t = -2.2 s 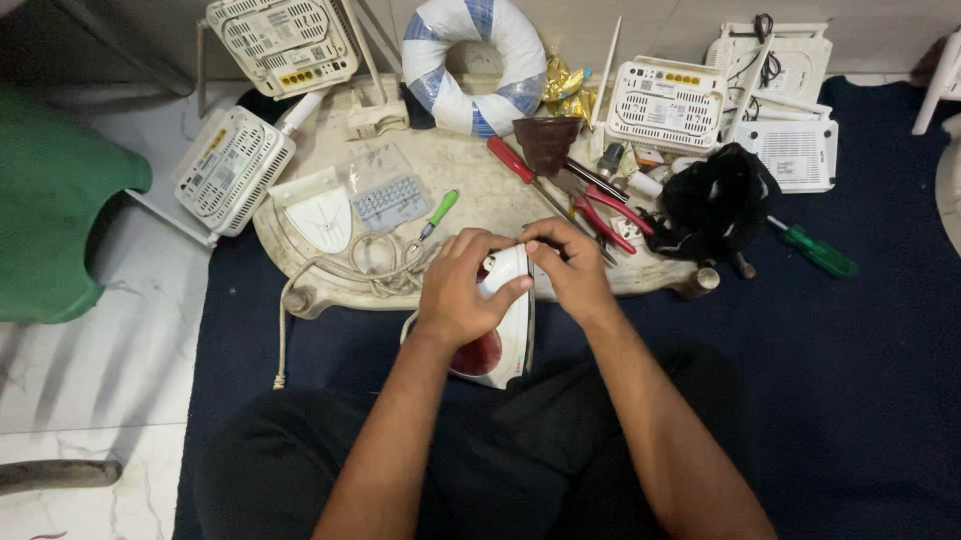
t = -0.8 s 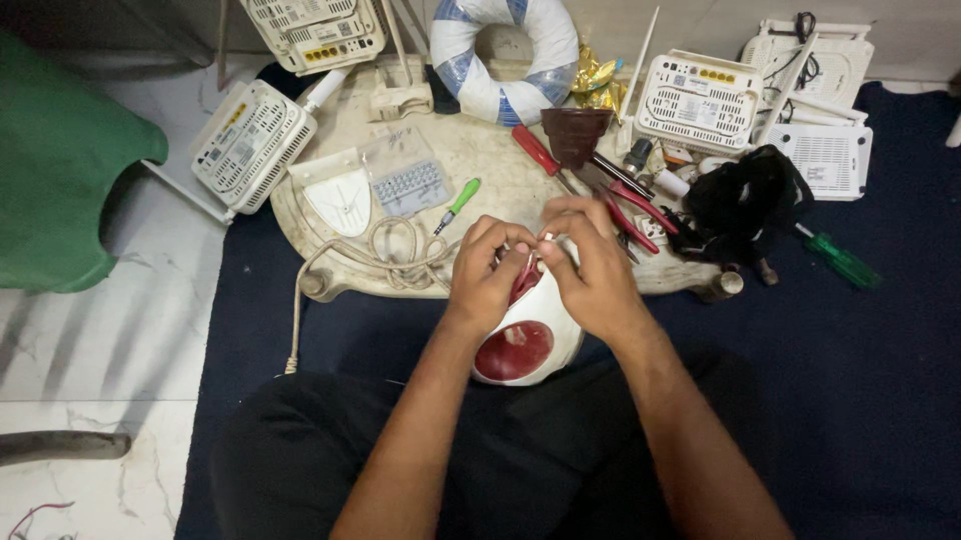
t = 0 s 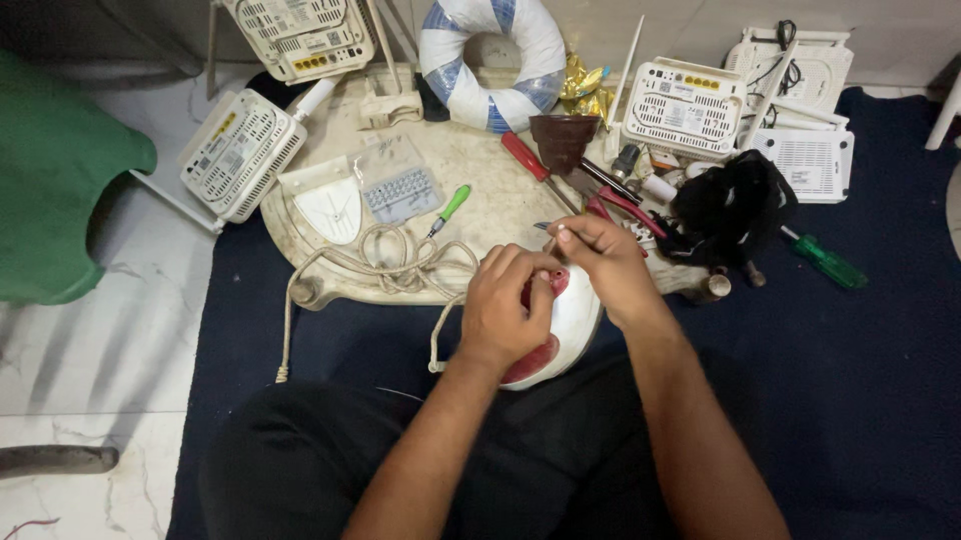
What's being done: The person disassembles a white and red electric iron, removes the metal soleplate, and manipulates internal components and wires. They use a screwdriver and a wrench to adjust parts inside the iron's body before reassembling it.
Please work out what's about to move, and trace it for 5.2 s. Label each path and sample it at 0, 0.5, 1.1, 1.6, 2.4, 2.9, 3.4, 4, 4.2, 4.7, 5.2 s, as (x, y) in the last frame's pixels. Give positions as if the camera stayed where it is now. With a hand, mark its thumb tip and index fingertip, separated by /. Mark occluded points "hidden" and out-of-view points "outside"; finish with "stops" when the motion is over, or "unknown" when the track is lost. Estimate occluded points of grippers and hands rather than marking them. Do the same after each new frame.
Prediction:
white and red electric iron: (547, 321) (533, 321) (530, 321) (532, 313) (519, 311) (513, 315) (510, 312) (498, 317) (502, 317) (489, 303) (492, 283)
left hand: (543, 274)/(554, 270) (523, 258)/(534, 236) (507, 291)/(528, 288) (526, 248)/(504, 201) (517, 257)/(507, 229) (505, 243)/(516, 243) (503, 236)/(515, 240) (540, 306)/(517, 219) (534, 294)/(518, 240) (500, 256)/(482, 210) (535, 300)/(497, 243)
right hand: (561, 234)/(550, 229) (549, 242)/(541, 222) (557, 238)/(548, 227) (566, 230)/(548, 230) (574, 227)/(547, 232) (571, 230)/(542, 235) (561, 234)/(544, 231) (531, 271)/(527, 229) (538, 272)/(528, 233) (521, 278)/(527, 225) (531, 251)/(533, 240)

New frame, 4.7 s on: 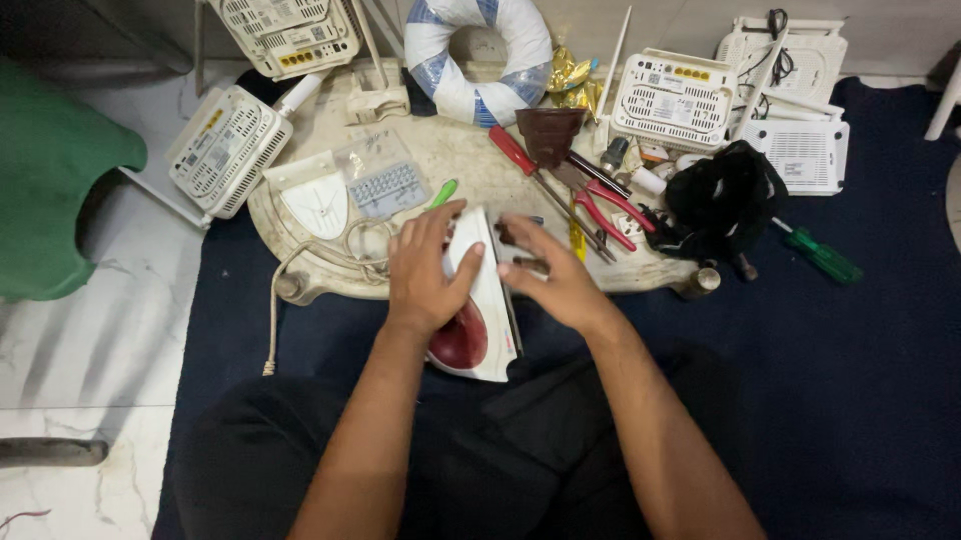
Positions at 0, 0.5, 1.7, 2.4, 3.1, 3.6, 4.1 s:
white and red electric iron: (470, 300) (475, 280) (468, 266) (465, 256) (465, 254) (470, 255) (477, 246)
left hand: (479, 252)/(461, 207) (517, 296)/(478, 240) (482, 279)/(452, 221) (507, 304)/(472, 225) (512, 295)/(469, 218) (516, 354)/(510, 257) (474, 262)/(470, 215)
right hand: (502, 274)/(508, 221) (515, 247)/(519, 237) (513, 261)/(508, 236) (516, 275)/(507, 245) (515, 249)/(511, 220) (528, 238)/(515, 222) (548, 228)/(523, 237)

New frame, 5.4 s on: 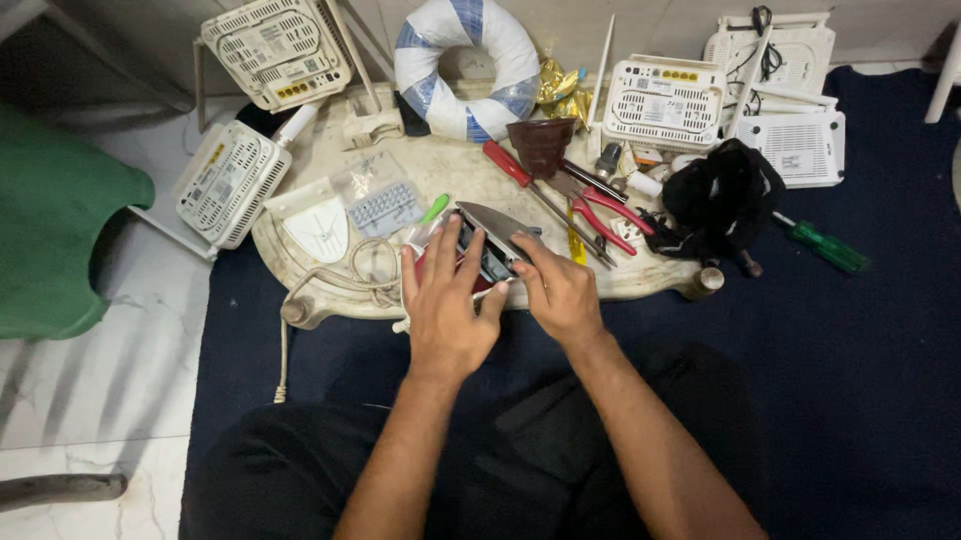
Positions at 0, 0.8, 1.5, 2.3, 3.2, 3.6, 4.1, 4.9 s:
white and red electric iron: (475, 261) (472, 262) (482, 258) (477, 265) (480, 277) (478, 285) (468, 294) (447, 313)
left hand: (505, 289)/(478, 229) (514, 299)/(495, 294) (517, 322)/(514, 311) (513, 325)/(508, 316) (489, 298)/(449, 285) (467, 319)/(428, 323) (458, 360)/(430, 367) (440, 293)/(412, 243)
right hand: (519, 261)/(519, 237) (534, 241)/(531, 224) (544, 236)/(544, 221) (538, 248)/(539, 230) (532, 245)/(533, 227) (532, 246)/(532, 208) (514, 247)/(510, 206) (451, 260)/(447, 234)

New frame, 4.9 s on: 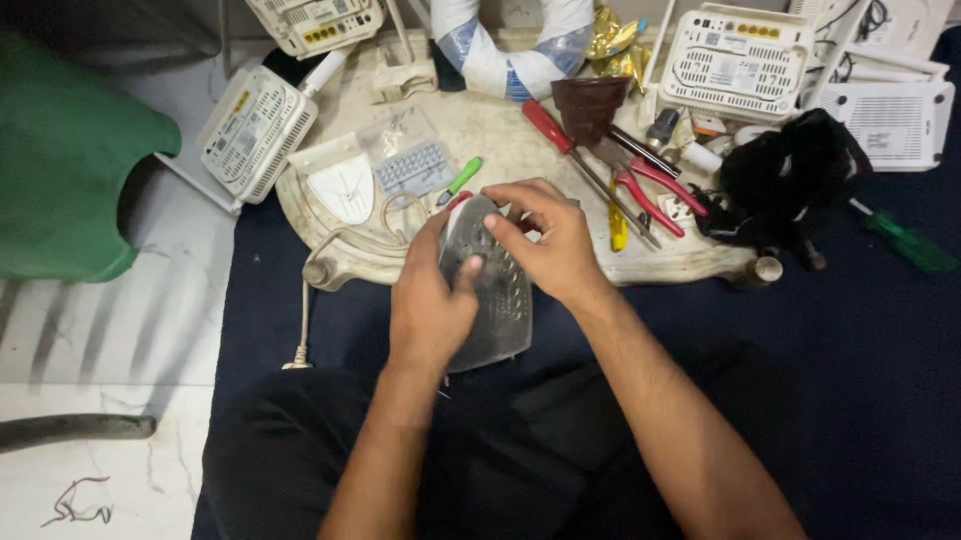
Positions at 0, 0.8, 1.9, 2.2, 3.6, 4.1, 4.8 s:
white and red electric iron: (483, 282) (452, 285) (473, 283) (470, 284) (497, 289) (521, 293) (509, 292)
left hand: (477, 260)/(450, 203) (429, 237)/(433, 205) (452, 232)/(459, 207) (454, 232)/(461, 208) (467, 252)/(453, 231) (492, 263)/(466, 250) (501, 252)/(480, 232)
right hand: (490, 224)/(488, 195) (486, 243)/(484, 202) (513, 234)/(511, 201) (457, 289)/(501, 194) (528, 230)/(554, 194) (566, 215)/(560, 190) (515, 282)/(516, 264)

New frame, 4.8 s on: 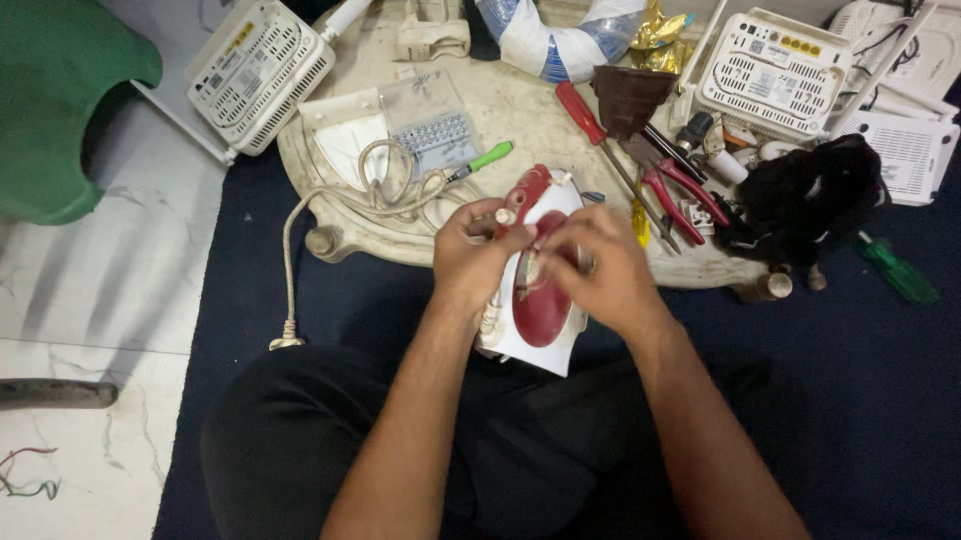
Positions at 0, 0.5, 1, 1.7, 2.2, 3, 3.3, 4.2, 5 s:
left hand: (531, 229)/(505, 205) (529, 229)/(507, 204) (533, 226)/(509, 202) (527, 224)/(509, 197) (545, 260)/(533, 198) (574, 277)/(557, 206) (570, 277)/(562, 208) (569, 270)/(547, 210) (568, 284)/(543, 215)
right hand: (544, 263)/(548, 244) (524, 288)/(525, 241) (531, 285)/(525, 257) (533, 274)/(545, 225) (525, 234)/(530, 216) (555, 239)/(558, 220) (573, 247)/(563, 237) (555, 234)/(567, 216) (584, 197)/(583, 184)

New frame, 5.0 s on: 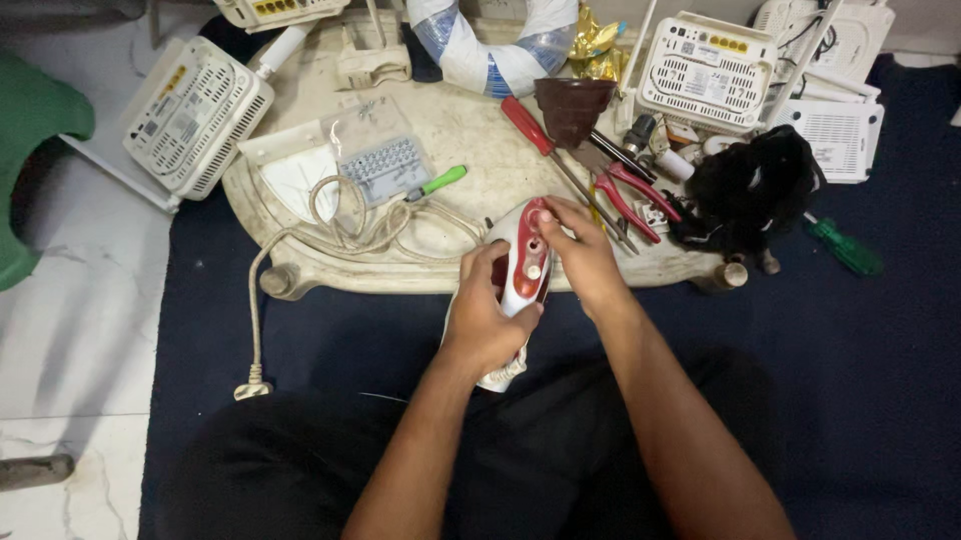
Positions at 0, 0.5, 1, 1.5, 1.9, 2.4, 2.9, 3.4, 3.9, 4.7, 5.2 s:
white and red electric iron: (514, 293) (506, 295) (506, 293) (530, 273) (517, 282) (511, 296) (512, 296) (513, 298) (514, 299) (506, 296) (506, 288)
left hand: (538, 308)/(506, 241) (536, 314)/(518, 231) (535, 312)/(533, 241) (548, 277)/(517, 216) (519, 270)/(493, 219) (525, 279)/(497, 233) (527, 266)/(505, 224) (524, 266)/(502, 221) (524, 264)/(501, 221) (511, 252)/(482, 214) (515, 249)/(481, 214)
right hand: (544, 217)/(543, 203) (547, 219)/(544, 210) (563, 215)/(544, 208) (562, 210)/(559, 167) (560, 242)/(538, 200) (537, 244)/(530, 234) (527, 239)/(525, 224) (529, 236)/(521, 228) (537, 237)/(529, 227) (527, 245)/(524, 232) (524, 243)/(524, 222)

